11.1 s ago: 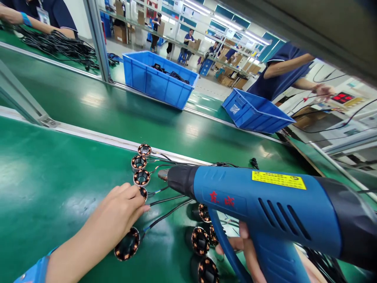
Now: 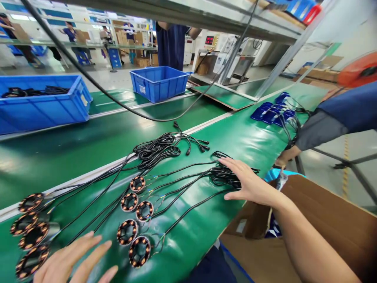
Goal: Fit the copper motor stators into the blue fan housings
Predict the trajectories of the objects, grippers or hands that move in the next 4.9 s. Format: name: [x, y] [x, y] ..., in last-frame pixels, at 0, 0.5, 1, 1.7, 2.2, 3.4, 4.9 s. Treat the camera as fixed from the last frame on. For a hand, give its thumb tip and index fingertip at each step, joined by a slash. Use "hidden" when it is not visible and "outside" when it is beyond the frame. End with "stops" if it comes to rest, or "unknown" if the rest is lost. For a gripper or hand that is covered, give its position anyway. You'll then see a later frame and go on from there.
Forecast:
copper motor stator: hidden hidden outside outside outside outside [156, 216]
bunch of copper motor stators: [135, 219] [135, 219] [135, 219] [138, 213] [187, 182] [229, 125] [229, 125]
bundle of black cables: [227, 175] [230, 173] [230, 175] [230, 173] [275, 152] hidden [276, 143]
bundle of black cables: [158, 149] [158, 149] [158, 149] [158, 149] [158, 149] [155, 155] [248, 162]
right hand: [223, 194]/[219, 162] [239, 187]/[232, 156] [241, 186]/[234, 166] [241, 184]/[236, 164] [283, 163]/[287, 146] [162, 166]/[148, 140] [185, 207]/[175, 203]

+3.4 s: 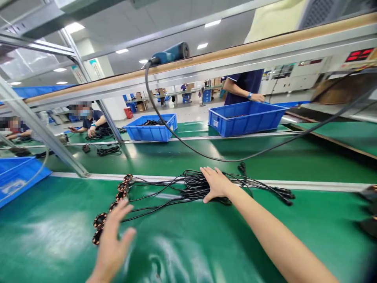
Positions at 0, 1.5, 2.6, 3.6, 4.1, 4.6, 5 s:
copper motor stator: [98, 236] [176, 247] [169, 268] stops
copper motor stator: [100, 221] [100, 221] [176, 238] stops
copper motor stator: [121, 197] [121, 197] [121, 197] [193, 206] [192, 212] stops
copper motor stator: [123, 188] [123, 188] [123, 188] [123, 188] [123, 188] [201, 198] [196, 199]
bundle of black cables: [203, 186] outside stops
left hand: [131, 232]/[129, 210] [173, 262]/[178, 257] [167, 246]/[179, 256] [191, 220]/[193, 214] [185, 220]/[198, 227] [202, 201]/[204, 194] [194, 208]/[193, 203]
right hand: [207, 202]/[202, 169] [199, 264]/[193, 249] [193, 246]/[192, 254] [212, 207]/[210, 211] [203, 212]/[202, 217] [220, 191]/[216, 193] [206, 200]/[203, 205]

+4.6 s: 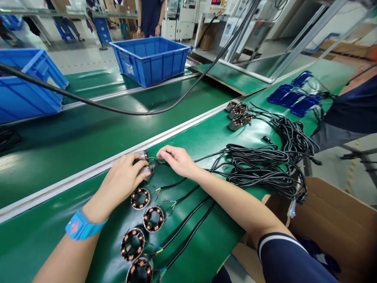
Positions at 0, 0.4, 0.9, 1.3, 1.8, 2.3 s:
copper motor stator: [145, 171] [140, 177] [141, 181] stops
copper motor stator: [141, 156] [141, 156] [141, 156] [136, 162] [142, 163] [141, 166]
left hand: [147, 174]/[146, 165] [141, 188]/[137, 183] [140, 170]/[143, 159] [141, 169]/[138, 165] [139, 168]/[139, 167] [132, 171]/[137, 163]
right hand: [161, 153]/[157, 157] [151, 170]/[150, 177] [158, 151]/[156, 154] [151, 157]/[150, 164] [156, 154]/[154, 157] [170, 136]/[166, 134]

